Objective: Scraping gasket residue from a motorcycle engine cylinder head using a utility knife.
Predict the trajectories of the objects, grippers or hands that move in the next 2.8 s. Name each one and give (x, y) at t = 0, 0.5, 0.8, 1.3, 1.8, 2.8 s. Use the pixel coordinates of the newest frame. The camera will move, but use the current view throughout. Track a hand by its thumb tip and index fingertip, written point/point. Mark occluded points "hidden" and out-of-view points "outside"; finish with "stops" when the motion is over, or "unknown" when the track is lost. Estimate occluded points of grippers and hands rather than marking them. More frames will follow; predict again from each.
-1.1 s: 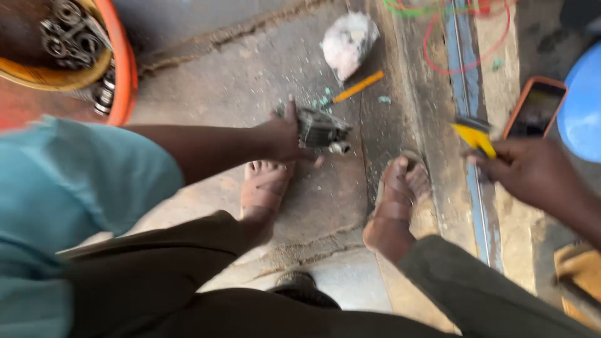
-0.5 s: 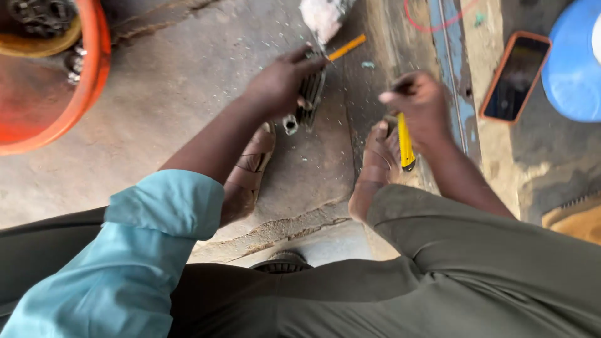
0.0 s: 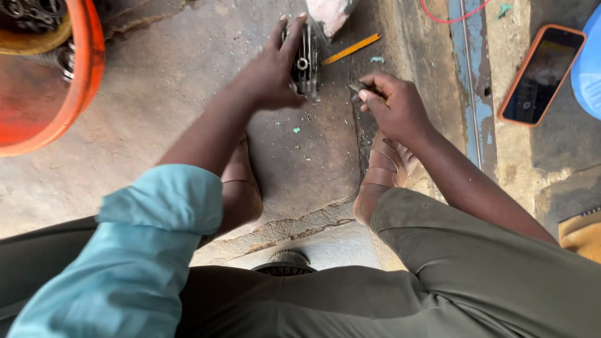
finned metal cylinder head: (304, 62) (313, 58) (316, 52) (315, 66) (312, 64) (309, 65)
yellow utility knife: (383, 101) (387, 93) (379, 83) (379, 94) (353, 98) (351, 108)
left hand: (301, 106)/(299, 14) (295, 109)/(307, 26) (309, 96)/(302, 26) (300, 117)/(300, 41) (298, 107)/(305, 40) (295, 108)/(303, 42)
right hand: (364, 94)/(360, 83) (347, 80)/(347, 63) (334, 73)/(331, 56) (342, 74)/(345, 58) (329, 87)/(331, 78) (326, 90)/(328, 82)

